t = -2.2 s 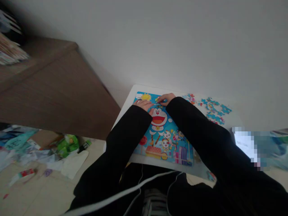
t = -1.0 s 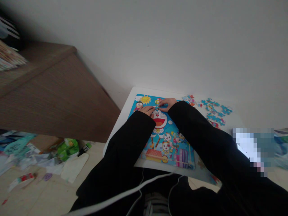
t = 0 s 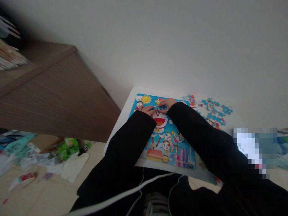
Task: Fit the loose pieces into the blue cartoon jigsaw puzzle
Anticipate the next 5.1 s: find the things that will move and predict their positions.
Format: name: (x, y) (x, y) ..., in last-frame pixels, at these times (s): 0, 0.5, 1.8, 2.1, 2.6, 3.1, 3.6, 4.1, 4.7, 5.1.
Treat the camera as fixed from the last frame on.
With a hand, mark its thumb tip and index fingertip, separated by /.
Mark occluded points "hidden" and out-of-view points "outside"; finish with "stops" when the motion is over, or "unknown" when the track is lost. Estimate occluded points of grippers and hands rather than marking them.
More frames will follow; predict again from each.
blue jigsaw piece: (162, 108) (167, 107) (185, 126) (185, 130) stops
left hand: (151, 113)/(156, 110) (152, 112)/(156, 110) (173, 129)/(176, 121) (177, 129)/(181, 127) (176, 127)/(178, 126) (184, 133)/(180, 128) (182, 132)/(180, 129) (181, 134)/(178, 130) (181, 134)/(183, 131) (180, 133)/(182, 131)
right hand: (159, 111)/(157, 107) (165, 111)/(163, 107) (187, 128)/(182, 123) (185, 132)/(183, 130) stops

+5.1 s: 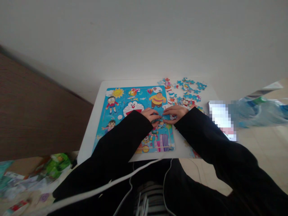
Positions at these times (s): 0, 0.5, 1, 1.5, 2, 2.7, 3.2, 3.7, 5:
left hand: (159, 121)/(160, 117) (161, 123)/(160, 115) (159, 122)/(156, 112) (158, 120)/(158, 114) (153, 115)/(158, 116) (154, 118)/(157, 114) (156, 119)/(155, 113) (158, 120)/(159, 114) (158, 119)/(160, 115)

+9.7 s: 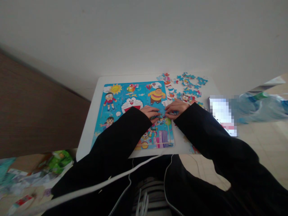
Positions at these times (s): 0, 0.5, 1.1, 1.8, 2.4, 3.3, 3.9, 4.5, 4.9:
left hand: (158, 118)/(160, 114) (159, 117)/(159, 112) (159, 119)/(157, 111) (150, 113)/(153, 112) (156, 115)/(156, 110) (156, 116)/(159, 112) (156, 115)/(156, 109) (158, 114)/(158, 113) (156, 115)/(158, 115)

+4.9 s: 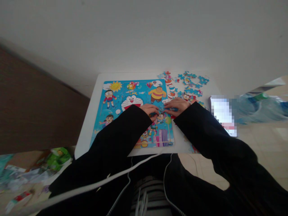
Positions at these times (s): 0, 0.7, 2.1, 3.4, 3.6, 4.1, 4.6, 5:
blue jigsaw piece: (161, 110) (162, 110) (160, 108) (169, 102) (162, 106) (161, 106) (159, 108) (159, 108)
left hand: (156, 113)/(158, 114) (158, 113)/(162, 112) (160, 113)/(158, 107) (155, 111)/(160, 108) (156, 112)/(159, 105) (161, 111)/(159, 102) stops
right hand: (164, 110)/(164, 109) (164, 110)/(163, 109) (164, 110)/(163, 109) (168, 103)/(168, 101) (164, 109)/(164, 104) (164, 108)/(162, 101) (161, 110)/(160, 104) (161, 110)/(161, 105)

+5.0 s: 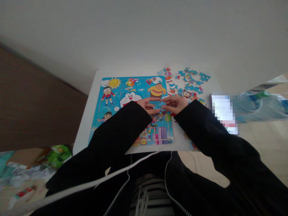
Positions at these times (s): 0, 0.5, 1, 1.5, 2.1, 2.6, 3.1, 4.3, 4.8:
left hand: (161, 112)/(159, 99) (160, 112)/(157, 97) (159, 110)/(157, 98) (156, 107)/(157, 100) (156, 106)/(156, 99) (156, 106)/(155, 100) (155, 106)/(155, 100) (154, 104)/(155, 99) (153, 103)/(154, 100)
right hand: (161, 107)/(160, 102) (162, 107)/(169, 104) (162, 108)/(170, 105) (164, 104)/(165, 102) (162, 104)/(161, 101) (165, 106)/(162, 104) (164, 108)/(162, 106) stops

